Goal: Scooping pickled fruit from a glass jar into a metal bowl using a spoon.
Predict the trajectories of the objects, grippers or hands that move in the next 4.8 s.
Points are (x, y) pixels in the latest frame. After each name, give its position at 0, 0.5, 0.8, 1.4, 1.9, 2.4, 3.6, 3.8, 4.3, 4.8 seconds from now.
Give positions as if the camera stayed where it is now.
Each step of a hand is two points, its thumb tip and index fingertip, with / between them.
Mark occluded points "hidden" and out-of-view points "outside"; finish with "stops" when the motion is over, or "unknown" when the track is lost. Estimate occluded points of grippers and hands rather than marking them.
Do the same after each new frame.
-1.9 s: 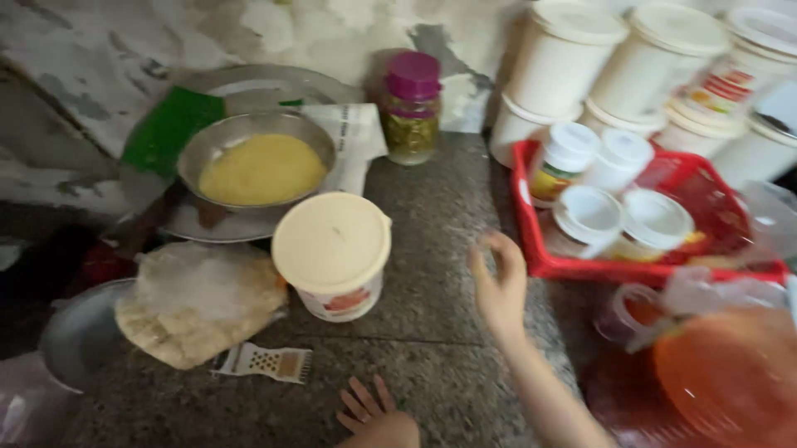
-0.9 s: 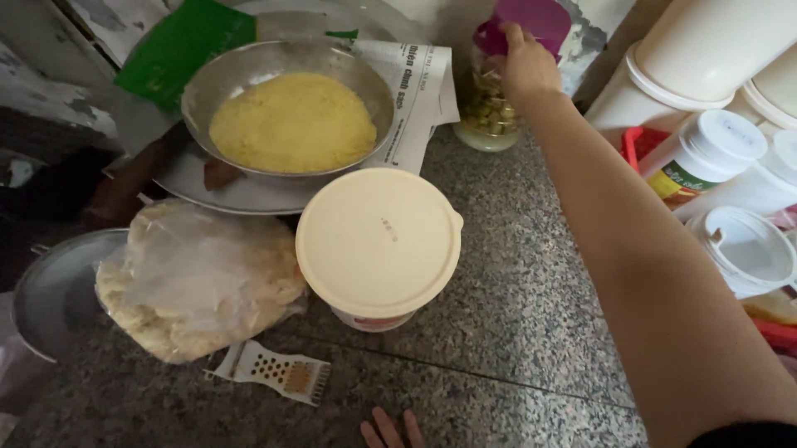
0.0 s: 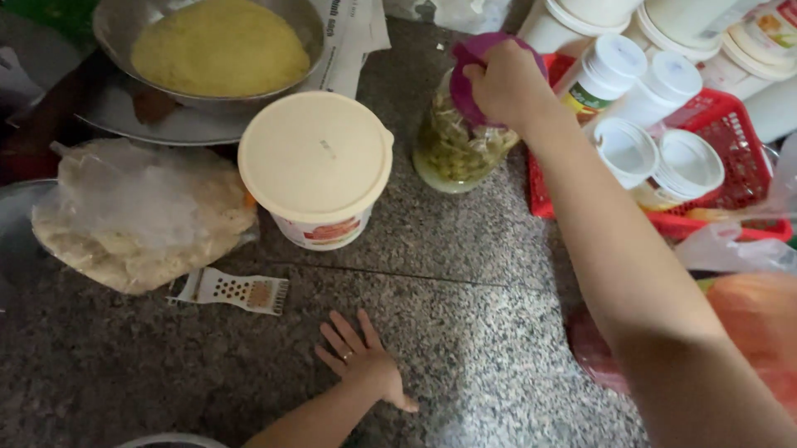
glass jar of pickled fruit: (463, 134) (476, 189) (504, 231) (488, 262) (528, 391) outside outside outside outside outside
purple jar lid: (496, 72) (524, 122) (544, 172) (519, 217) (578, 370) outside hidden outside outside outside
left hand: (417, 407)/(360, 317) (414, 302)/(365, 277) (427, 208)/(404, 215) (431, 201)/(441, 206) (447, 334)/(449, 317) (482, 420)/(498, 401) outside/(594, 438) outside/(625, 428) outside/(610, 428) outside/(596, 433)
right hand: (473, 68)/(474, 64) (483, 159)/(482, 150) (525, 236)/(529, 221) (544, 240)/(513, 225) (562, 312)/(532, 301) (640, 434)/(604, 406) outside/(754, 433) outside/(693, 404) outside/(665, 385) outside/(635, 355)

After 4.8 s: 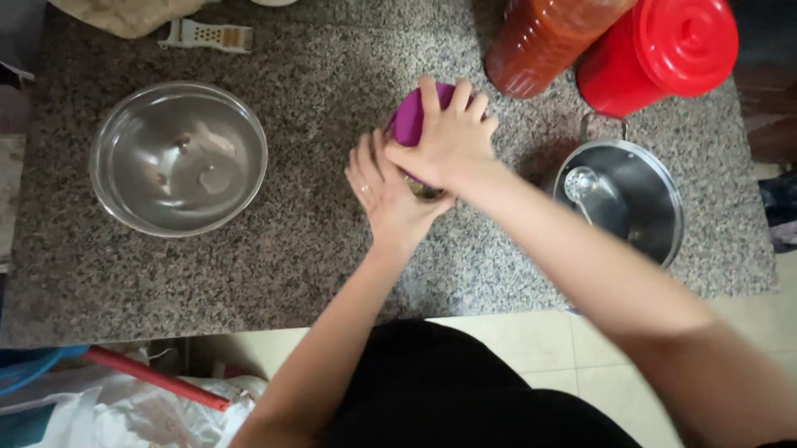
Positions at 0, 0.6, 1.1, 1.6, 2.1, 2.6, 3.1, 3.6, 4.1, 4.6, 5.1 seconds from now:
glass jar of pickled fruit: (423, 152) (433, 156) (447, 173) (445, 172) (440, 165) (452, 157) (471, 149) (479, 161) (537, 169) stops
purple jar lid: (435, 124) (442, 124) (460, 146) (457, 147) (538, 96) (502, 152) (572, 132) stops
stainless steel mixing bowl: (178, 159) (178, 159) (178, 159) (178, 159) (178, 159) (178, 159) (178, 159) (178, 159) (178, 159) (249, 163) (379, 133)
slotted metal spoon: (585, 205) (585, 205) (585, 205) (585, 205) (585, 205) (585, 205) (634, 212) (713, 155) outside (745, 106) (705, 123)
left hand: (455, 196)/(386, 132) (459, 196)/(389, 126) (456, 219)/(404, 134) (450, 217)/(405, 131) (443, 214)/(397, 125) (442, 217)/(400, 123) (443, 211)/(402, 119) (454, 215)/(415, 121) (353, 169)/(344, 167) (291, 207)/(303, 196) (392, 209)/(400, 207)
right hand: (382, 145)/(421, 76) (408, 175)/(405, 99) (426, 201)/(417, 107) (442, 203)/(412, 123) (531, 165)/(522, 65) (465, 165)/(521, 166) (583, 233)/(607, 231) (624, 231)/(619, 225) (610, 238)/(598, 205) (591, 216)/(580, 202) (567, 194)/(562, 207)

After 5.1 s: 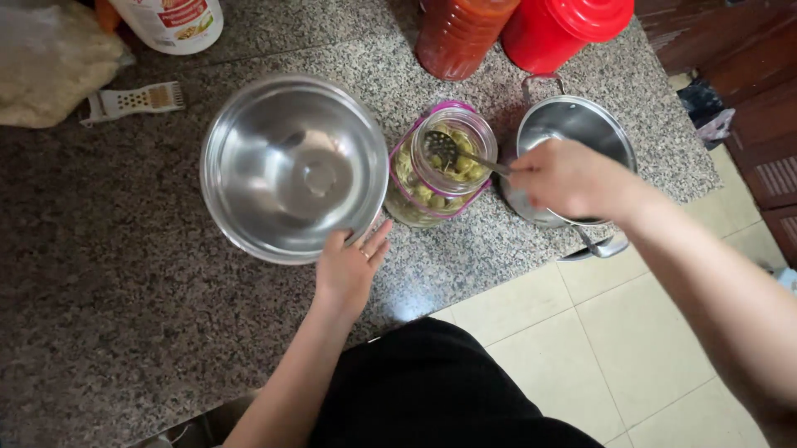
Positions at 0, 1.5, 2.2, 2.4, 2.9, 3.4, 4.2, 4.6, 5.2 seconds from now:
stainless steel mixing bowl: (295, 168) (317, 137) (321, 138) (327, 138) (316, 138) (313, 135) (315, 148) (321, 148) (329, 146)
slotted metal spoon: (483, 162) (549, 194) (558, 205) (563, 211) (558, 213) (555, 219) (492, 212) (417, 240) (387, 216)
scoop of green pickled fruit: hidden hidden (448, 169) (454, 169) (459, 166) (455, 163) (395, 141) (341, 187) (345, 184)
left hand: (347, 230)/(354, 227) (337, 217)/(324, 210) (334, 220)/(323, 207) (338, 218)/(325, 206) (333, 220)/(321, 212) (323, 226)/(334, 209) (332, 239)/(348, 222) (347, 233)/(338, 219) (352, 236)/(344, 217)
right hand: (510, 181)/(510, 193) (533, 194)/(520, 182) (568, 208)/(549, 190) (576, 212)/(556, 194) (589, 232)/(572, 210) (602, 244)/(582, 224) (547, 252)/(530, 227) (447, 266)/(423, 253) (448, 285)/(422, 278)

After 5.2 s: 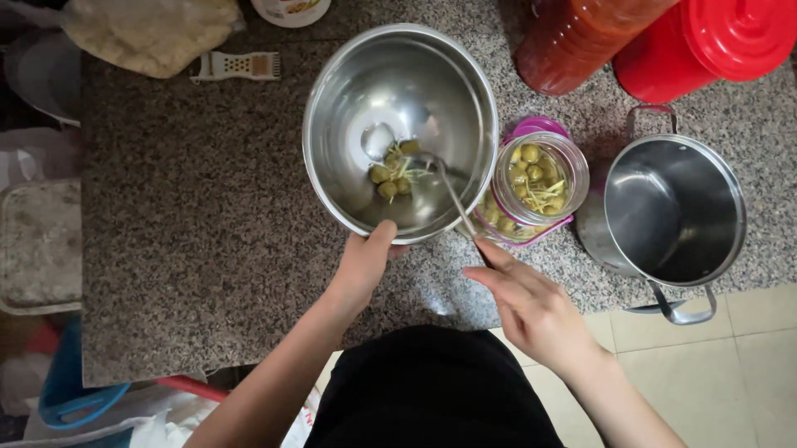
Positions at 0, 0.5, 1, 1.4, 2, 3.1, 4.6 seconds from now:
stainless steel mixing bowl: (400, 133) (404, 141) (406, 150) (401, 156) (394, 164) (397, 191) (378, 119)
slotted metal spoon: (458, 205) (471, 203) (456, 220) (471, 217) (451, 222) (469, 235) (592, 137)
scoop of green pickled fruit: (392, 174) (396, 189) (400, 198) (397, 205) (400, 216) (389, 241) (352, 125)
left hand: (398, 226)/(387, 207) (393, 237)/(400, 223) (396, 243)/(405, 230) (393, 248)/(400, 234) (392, 251)/(408, 243) (374, 262)/(378, 266) (370, 224)/(396, 219)
right hand: (495, 280)/(471, 271) (501, 268)/(489, 250) (505, 307)/(480, 287) (522, 305)/(498, 287) (508, 301)/(483, 289) (517, 267)/(496, 259) (746, 191)/(731, 171)

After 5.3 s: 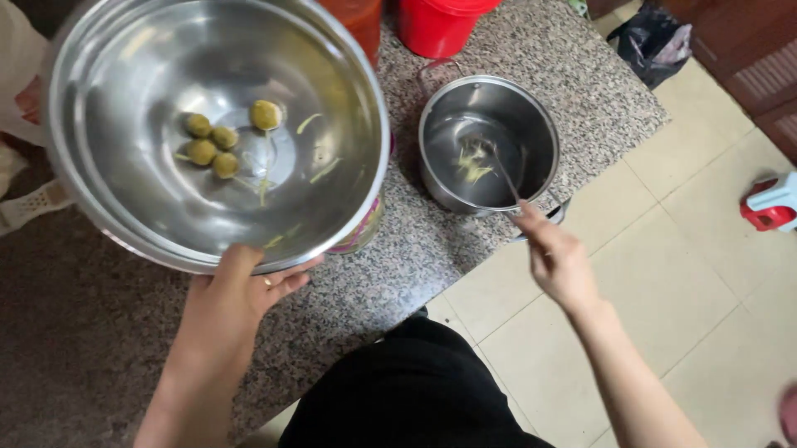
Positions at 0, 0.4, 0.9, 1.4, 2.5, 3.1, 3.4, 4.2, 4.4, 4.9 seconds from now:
stainless steel mixing bowl: (217, 124) (208, 148) (229, 187) (252, 195) (222, 219) (223, 217) (221, 214) (224, 207) stops
slotted metal spoon: (509, 183) (565, 157) (466, 147) (444, 123) (443, 118) (462, 146) (427, 200) (463, 121) (471, 108) (489, 106)
scoop of green pickled fruit: (217, 142) (227, 172) (232, 211) (242, 213) (223, 232) (228, 228) (227, 223) (228, 217) stops
scoop of green pickled fruit: hidden hidden hidden hidden hidden hidden hidden (394, 190) (387, 175) (380, 151)
left hand: (259, 254)/(283, 216) (268, 249)/(286, 218) (273, 268)/(296, 247) (286, 274)/(306, 253) (267, 303)/(287, 276) (266, 302)/(284, 276) (267, 300)/(285, 276) (265, 294)/(286, 270) (267, 290)/(289, 270) (262, 284)/(287, 264)
right hand: (543, 234)/(530, 216) (619, 179)/(608, 165) (521, 180)/(502, 154) (475, 112)/(458, 116) (468, 82)/(473, 101) (501, 145)/(509, 148) (480, 197)/(468, 197) (499, 68)/(483, 80) (525, 59)/(508, 70) (563, 69)/(545, 73)

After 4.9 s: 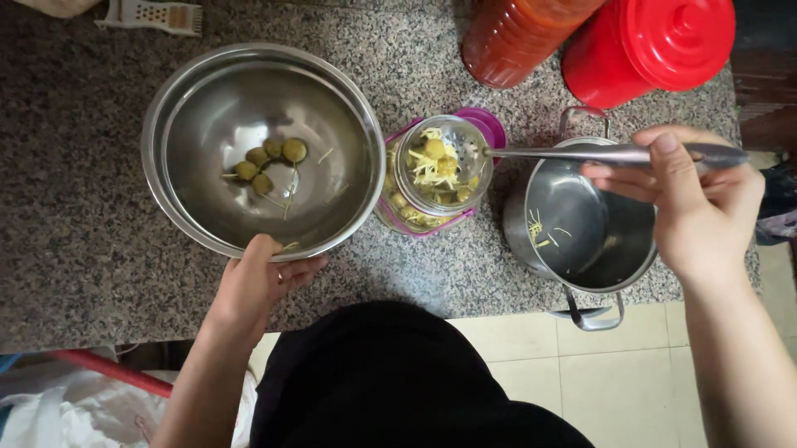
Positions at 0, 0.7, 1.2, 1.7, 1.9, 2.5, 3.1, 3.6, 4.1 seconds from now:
stainless steel mixing bowl: (263, 152) (287, 151) (298, 144) (300, 141) (297, 142) (315, 136) (327, 134) stops
slotted metal spoon: (567, 153) (579, 144) (588, 143) (594, 141) (591, 140) (464, 182) (428, 183) (424, 195) (409, 210)
scoop of green pickled fruit: (263, 163) (280, 159) (287, 152) (290, 149) (287, 151) (298, 144) (297, 145) (296, 145) (293, 152)
scoop of green pickled fruit: (436, 158) (446, 134) (456, 127) (460, 124) (458, 125) (329, 180) (333, 168) (332, 170) (327, 190)
left hand: (274, 246)/(304, 234) (292, 245)/(322, 234) (299, 240)/(328, 232) (301, 239)/(328, 229) (299, 241)/(328, 230) (313, 234)/(344, 229) (322, 232)/(329, 219) (321, 233)/(329, 220) (317, 236)/(345, 232)
right hand: (663, 145)/(640, 141) (685, 142)/(660, 139) (698, 146)/(671, 141) (705, 145)/(677, 139) (701, 142)/(674, 137) (549, 183)/(525, 179) (492, 205)/(469, 200) (485, 226)/(465, 227) (478, 257)/(467, 251)

